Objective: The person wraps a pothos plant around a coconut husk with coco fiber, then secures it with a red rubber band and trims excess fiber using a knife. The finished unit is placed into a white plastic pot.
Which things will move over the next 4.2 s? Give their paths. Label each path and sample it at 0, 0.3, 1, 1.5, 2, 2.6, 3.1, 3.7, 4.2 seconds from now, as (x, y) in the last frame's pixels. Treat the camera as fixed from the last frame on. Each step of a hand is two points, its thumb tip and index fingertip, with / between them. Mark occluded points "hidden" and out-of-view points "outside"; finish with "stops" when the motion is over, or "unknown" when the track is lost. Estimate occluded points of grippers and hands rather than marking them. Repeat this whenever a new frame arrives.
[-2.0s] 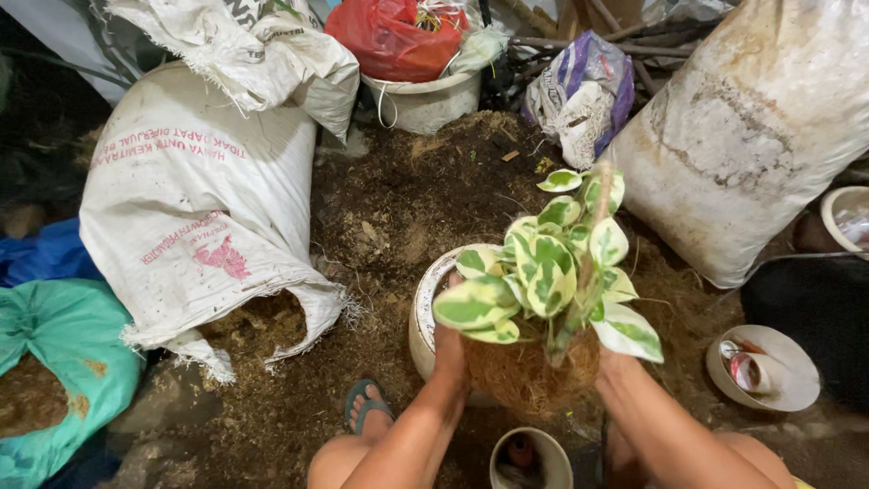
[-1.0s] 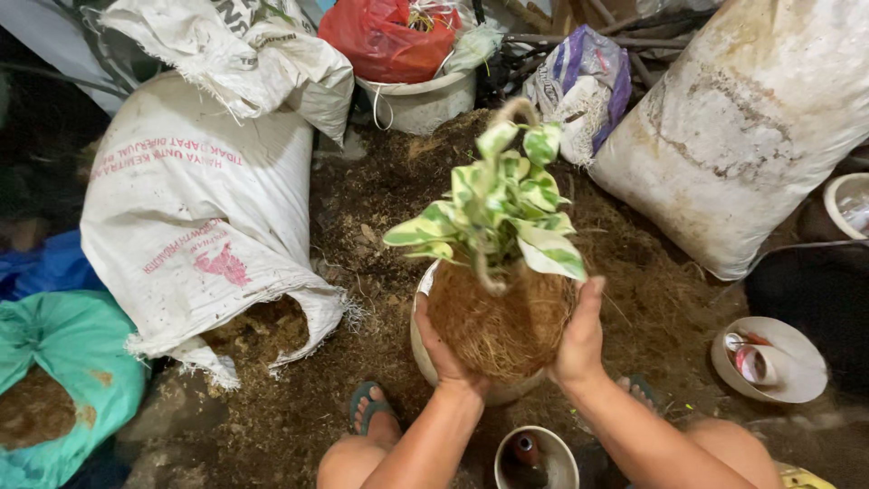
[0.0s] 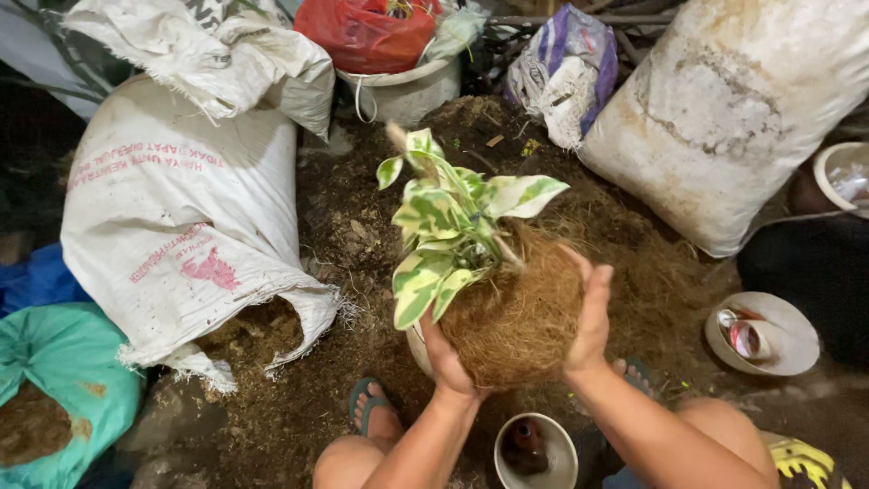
coco fiber ball with pothos plant and hoop: (496, 278) (480, 279) (513, 271) (499, 293) (555, 286) (589, 302) (546, 317) (511, 309) (497, 288)
left hand: (431, 297)/(458, 274) (410, 294)/(450, 271) (394, 291)/(445, 275) (427, 281)/(462, 265) (474, 285)/(515, 272) (471, 246)/(518, 245) (448, 287)/(478, 272) (446, 290)/(484, 271) (436, 278)/(475, 260)
right hand: (610, 277)/(553, 252) (604, 285)/(539, 254) (634, 281)/(549, 248) (624, 265)/(554, 248) (588, 289)/(521, 264) (572, 303)/(513, 279) (608, 294)/(551, 266) (605, 279)/(561, 249) (544, 340)/(566, 250)

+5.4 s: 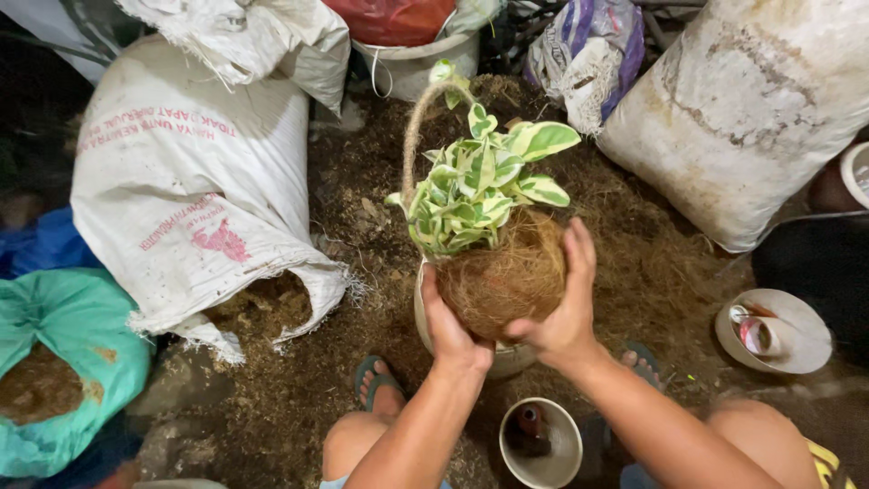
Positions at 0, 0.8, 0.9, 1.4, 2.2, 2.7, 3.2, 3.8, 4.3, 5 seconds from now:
coco fiber ball with pothos plant and hoop: (496, 247) (487, 255) (487, 252) (546, 236) (528, 250) (530, 265) (526, 248) (544, 271) (492, 260) (544, 275)
left hand: (428, 269)/(463, 248) (421, 256)/(471, 233) (421, 258)/(465, 235) (419, 256)/(457, 225) (414, 273)/(470, 238) (426, 265)/(483, 248) (430, 267)/(485, 243) (462, 243)/(499, 231) (432, 261)/(489, 241) (454, 253)/(492, 242)
right hand: (508, 327)/(572, 229) (567, 286)/(551, 221) (543, 321)/(557, 225) (626, 291)/(576, 217) (595, 306)/(573, 238) (572, 258)/(574, 225) (597, 298)/(604, 205) (610, 229)/(595, 199) (610, 245)/(551, 221) (593, 227)/(544, 227)

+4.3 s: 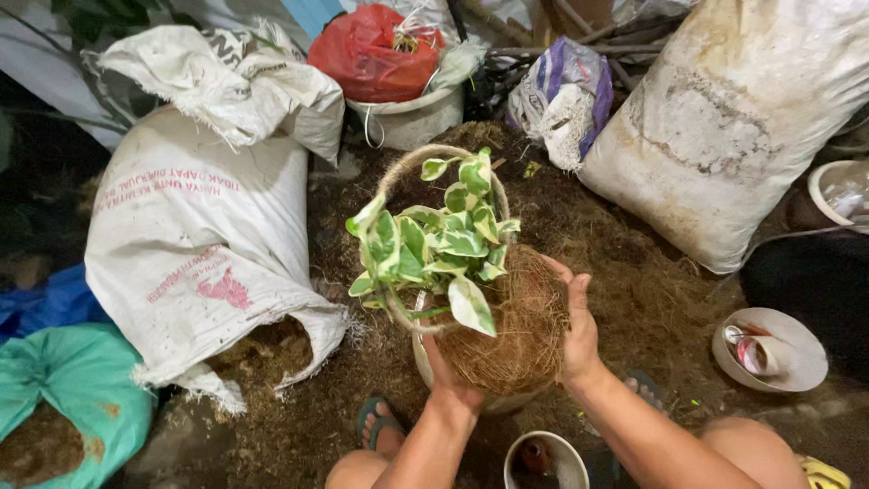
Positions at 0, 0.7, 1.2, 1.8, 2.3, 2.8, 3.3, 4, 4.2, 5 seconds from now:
coco fiber ball with pothos plant and hoop: (482, 296) (532, 309) (505, 307) (502, 284) (516, 280) (511, 284) (515, 273) (547, 286) (546, 290) (533, 286)
left hand: (427, 299)/(480, 279) (447, 290)/(484, 280) (415, 290)/(460, 279) (412, 285)/(461, 272) (395, 306)/(437, 289) (398, 283)/(456, 268) (410, 306)/(461, 272) (425, 299)/(441, 263) (475, 299)/(468, 268) (497, 330)/(454, 266)
right hand: (586, 277)/(536, 259) (573, 262)/(529, 264) (579, 274)/(536, 259) (618, 269)/(566, 249) (587, 271)/(547, 251) (565, 315)/(541, 250) (560, 301)/(545, 263) (592, 292)/(552, 277) (577, 297)/(540, 279) (564, 290)/(554, 271)

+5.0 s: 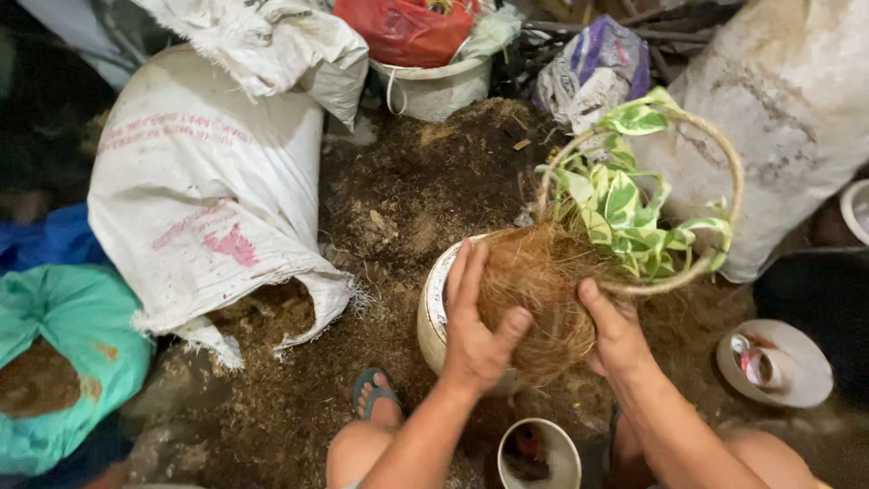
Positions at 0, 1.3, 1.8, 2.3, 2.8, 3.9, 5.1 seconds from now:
coco fiber ball with pothos plant and hoop: (559, 272) (525, 276) (538, 277) (557, 289) (579, 322) (536, 287) (539, 252)
left hand: (524, 313)/(480, 241) (431, 281)/(483, 259) (438, 271)/(504, 252) (446, 265)/(512, 256) (489, 268)/(518, 264) (457, 283)/(495, 267) (450, 289)/(505, 265)
right hand: (591, 279)/(578, 259) (625, 299)/(593, 235) (618, 321)/(596, 258) (606, 278)/(582, 242) (624, 293)/(595, 253) (638, 266)/(582, 251) (558, 311)/(583, 252)

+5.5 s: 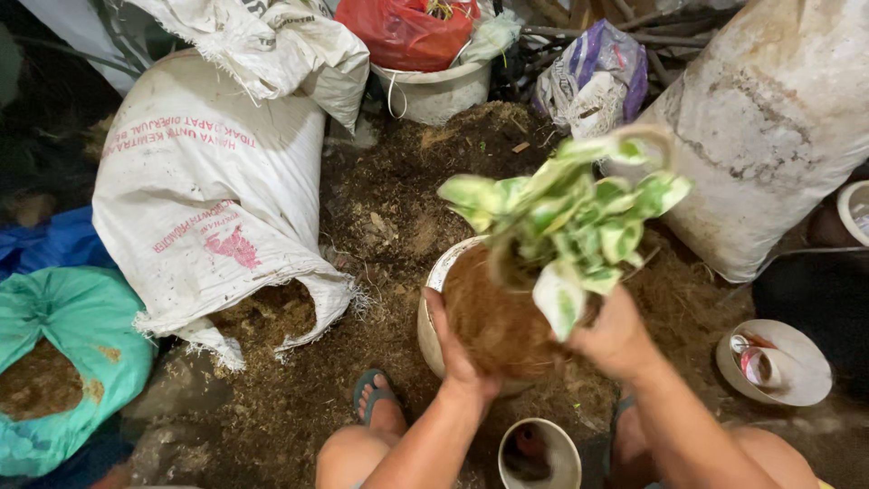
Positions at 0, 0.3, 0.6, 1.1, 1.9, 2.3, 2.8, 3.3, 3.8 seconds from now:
coco fiber ball with pothos plant and hoop: (523, 278) (525, 269) (521, 269) (552, 277) (541, 272) (526, 266) (546, 257) (495, 283) (457, 316)
left hand: (423, 291)/(488, 267) (422, 283)/(478, 254) (429, 289)/(486, 260) (424, 287)/(445, 242) (435, 318)/(438, 256) (396, 283)/(455, 248) (507, 315)/(453, 232) (493, 303)/(451, 252) (410, 319)/(440, 274)
right hand: (557, 330)/(569, 262) (537, 328)/(564, 250) (526, 333)/(569, 251) (616, 263)/(573, 253) (603, 272)/(560, 273) (593, 279)/(540, 261) (607, 265)/(593, 230) (550, 335)/(583, 263) (607, 354)/(565, 376)

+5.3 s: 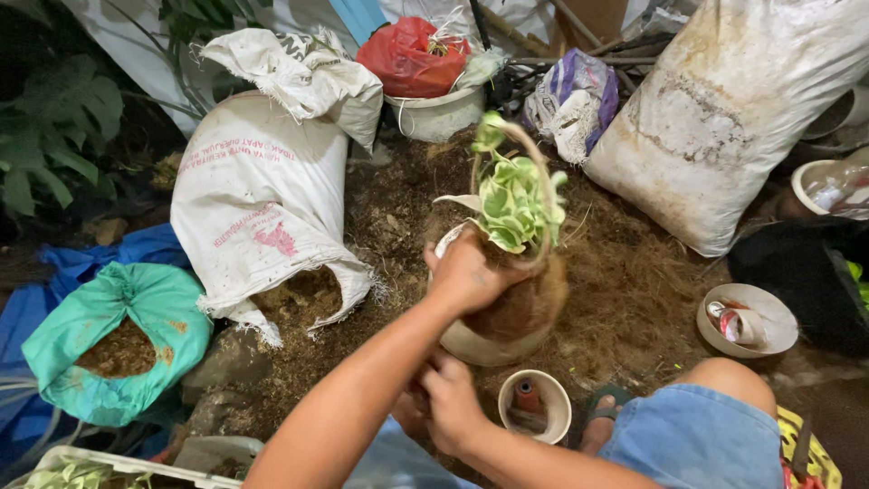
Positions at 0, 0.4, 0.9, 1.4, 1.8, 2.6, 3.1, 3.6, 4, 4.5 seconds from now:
coco fiber ball with pothos plant and hoop: (516, 265) (477, 284) (479, 323) (541, 296) (475, 288) (450, 264) (481, 286) (492, 316) (446, 283) (482, 304)
left hand: (543, 266)/(510, 220) (479, 288)/(469, 234) (465, 342)/(479, 287) (551, 310)/(546, 260) (469, 291)/(472, 264) (421, 261)/(425, 243) (437, 280)/(468, 266) (462, 319)/(456, 298) (443, 294)/(424, 278) (439, 312)/(479, 295)
right hand: (420, 355)/(415, 348) (607, 318)/(601, 321) (670, 249)/(671, 250) (412, 375)/(411, 384) (661, 303)/(647, 304) (534, 420)/(530, 418) (488, 336)/(486, 335) (534, 229)/(530, 229) (514, 413)/(512, 413) (492, 333)/(490, 331)

